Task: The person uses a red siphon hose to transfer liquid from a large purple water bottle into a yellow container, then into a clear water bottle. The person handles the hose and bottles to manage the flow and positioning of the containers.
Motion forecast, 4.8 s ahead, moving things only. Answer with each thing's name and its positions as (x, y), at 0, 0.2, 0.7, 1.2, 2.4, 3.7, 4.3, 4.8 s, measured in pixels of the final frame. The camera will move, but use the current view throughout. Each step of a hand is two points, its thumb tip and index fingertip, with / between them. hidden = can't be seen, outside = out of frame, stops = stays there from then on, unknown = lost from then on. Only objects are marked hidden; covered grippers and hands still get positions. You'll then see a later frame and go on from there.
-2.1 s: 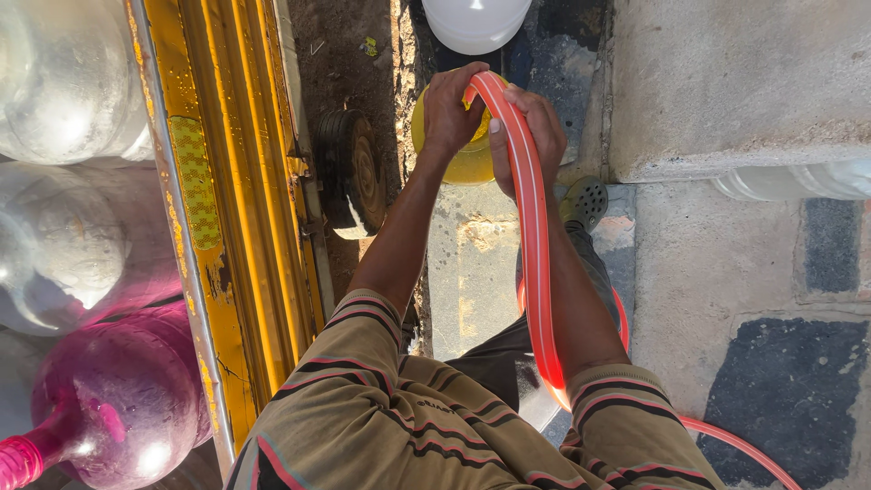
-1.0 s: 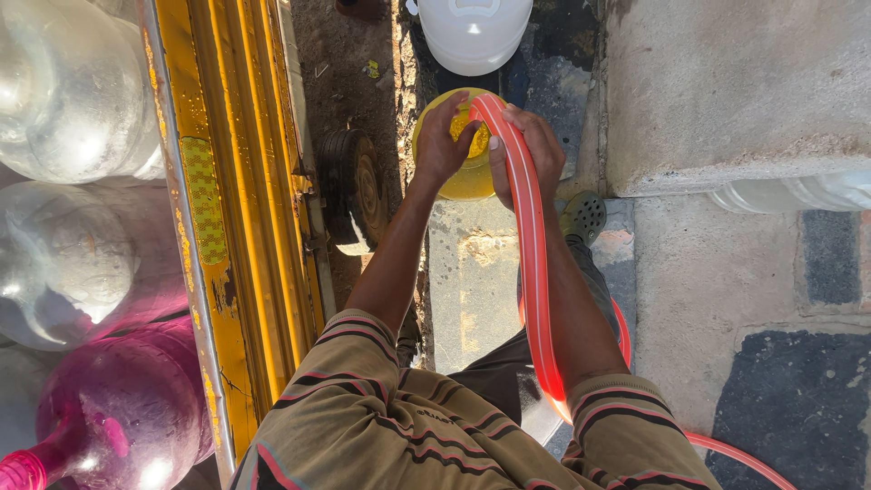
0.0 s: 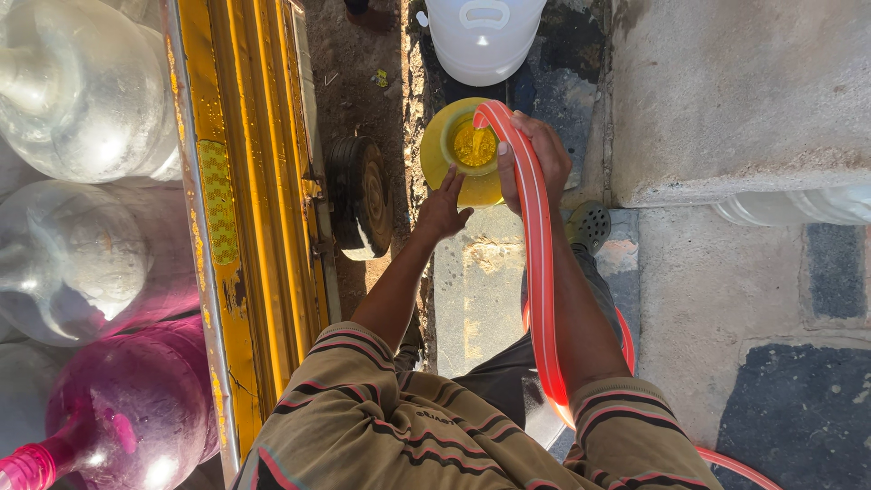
red siphon hose with white stripes: (538, 245) (538, 239) (534, 223) (538, 227) (540, 235) (547, 216) (526, 222) (525, 230)
left hand: (471, 213)/(460, 171) (470, 209)/(460, 169) (475, 210)/(466, 168) (472, 186)/(458, 152) (476, 123)/(475, 93) (473, 104)/(468, 90) (408, 120)/(394, 92) (349, 166)/(338, 148)
right hand: (504, 141)/(512, 120) (508, 138)/(515, 116) (502, 133)/(510, 108) (503, 134)/(510, 111) (496, 142)/(503, 118) (494, 138)/(498, 112) (496, 140)/(502, 111) (487, 137)/(492, 109)

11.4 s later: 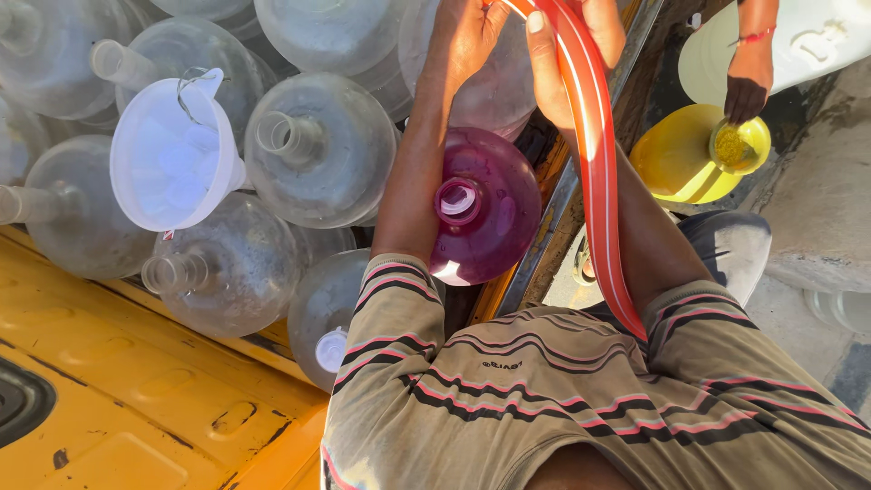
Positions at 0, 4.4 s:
left hand: outside (352, 182)/(339, 167)

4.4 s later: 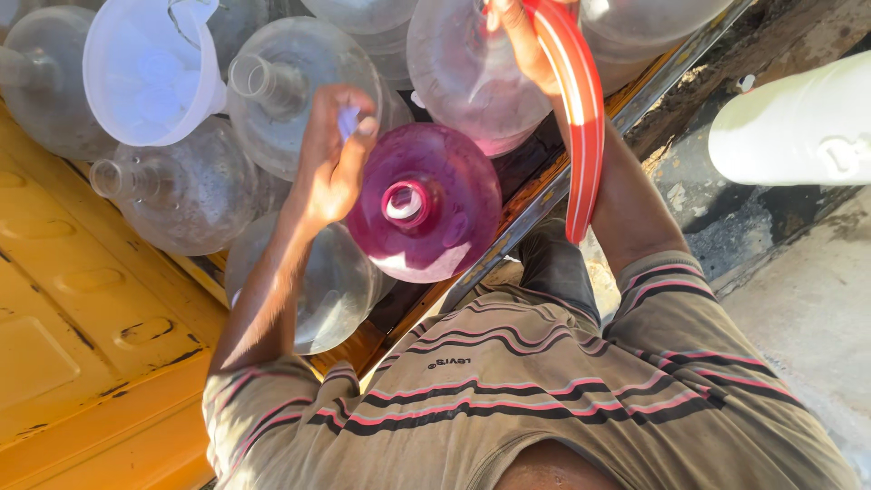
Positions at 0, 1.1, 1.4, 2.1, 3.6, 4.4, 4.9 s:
red siphon hose with white stripes: hidden (534, 145) (536, 145) (558, 162) (567, 110) (590, 80) (588, 94)
small pale lavender bottle cap: (348, 124) (348, 273) (347, 267) (359, 264) hidden (467, 54) (463, 67)
left hand: (365, 126)/(356, 109) (355, 264)/(340, 259) (354, 259)/(339, 254) (314, 253)/(298, 247) (489, 76)/(488, 37) (493, 56)/(488, 20) (487, 70)/(488, 35)

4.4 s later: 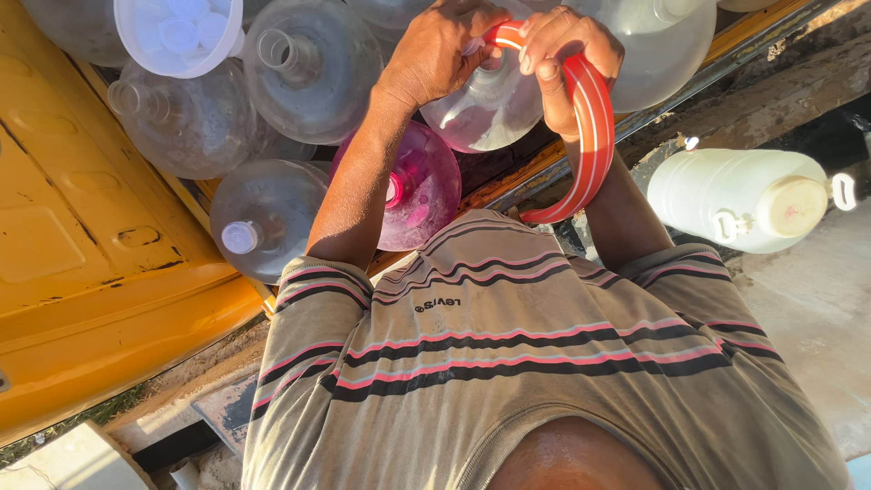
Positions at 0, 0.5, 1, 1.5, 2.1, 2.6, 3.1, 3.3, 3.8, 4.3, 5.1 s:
red siphon hose with white stripes: (595, 122) (588, 136) (547, 146) (535, 152) (534, 178) (534, 178) (544, 172) (549, 170) (547, 166) (545, 168) (568, 155)
small pale lavender bottle cap: (472, 46) (464, 59) (456, 72) (451, 82) (454, 96) hidden hidden hidden hidden hidden hidden
left hand: (499, 56)/(503, 14) (490, 69)/(500, 29) (491, 87)/(497, 44) (479, 90)/(489, 48) (474, 108)/(488, 63) (470, 108)/(485, 66) (486, 106)/(486, 64) (488, 113)/(488, 68) (498, 103)/(515, 71) (494, 99)/(501, 66) (597, 226)/(590, 213)
right hand: (536, 63)/(543, 59) (519, 78)/(521, 74) (471, 85)/(483, 85) (459, 97)/(476, 97) (464, 121)/(479, 119) (463, 124)/(480, 119) (462, 130)/(492, 125) (468, 132)/(492, 125) (489, 109)/(501, 112) (475, 81)/(489, 91) (493, 63)/(507, 72)

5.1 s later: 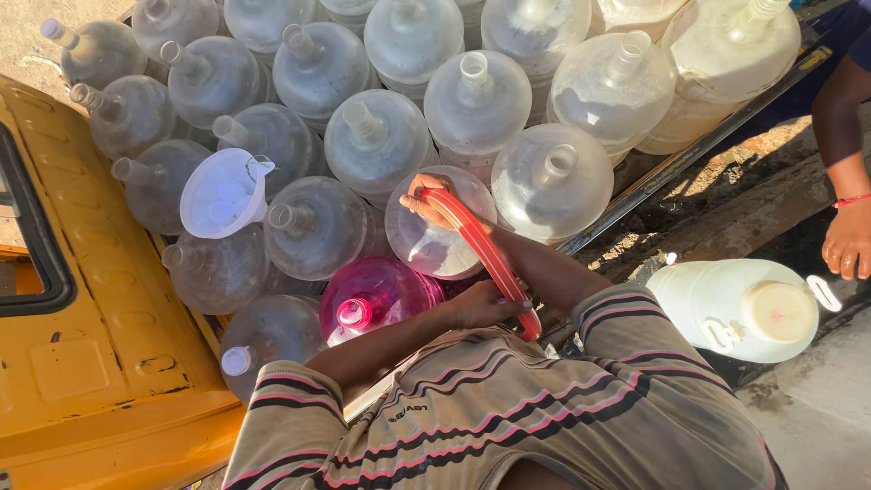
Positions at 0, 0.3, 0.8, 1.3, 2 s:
red siphon hose with white stripes: (486, 249) (492, 273) (510, 220) stops
small pale lavender bottle cap: hidden hidden hidden (409, 225) (423, 184)
left hand: (526, 303)/(527, 298) (526, 313)/(540, 324) (438, 309)/(440, 306) (425, 220)/(409, 207) (437, 182)/(430, 162)
right hand: (415, 193)/(428, 198) (411, 189)/(424, 194) (420, 149)/(432, 157) unknown

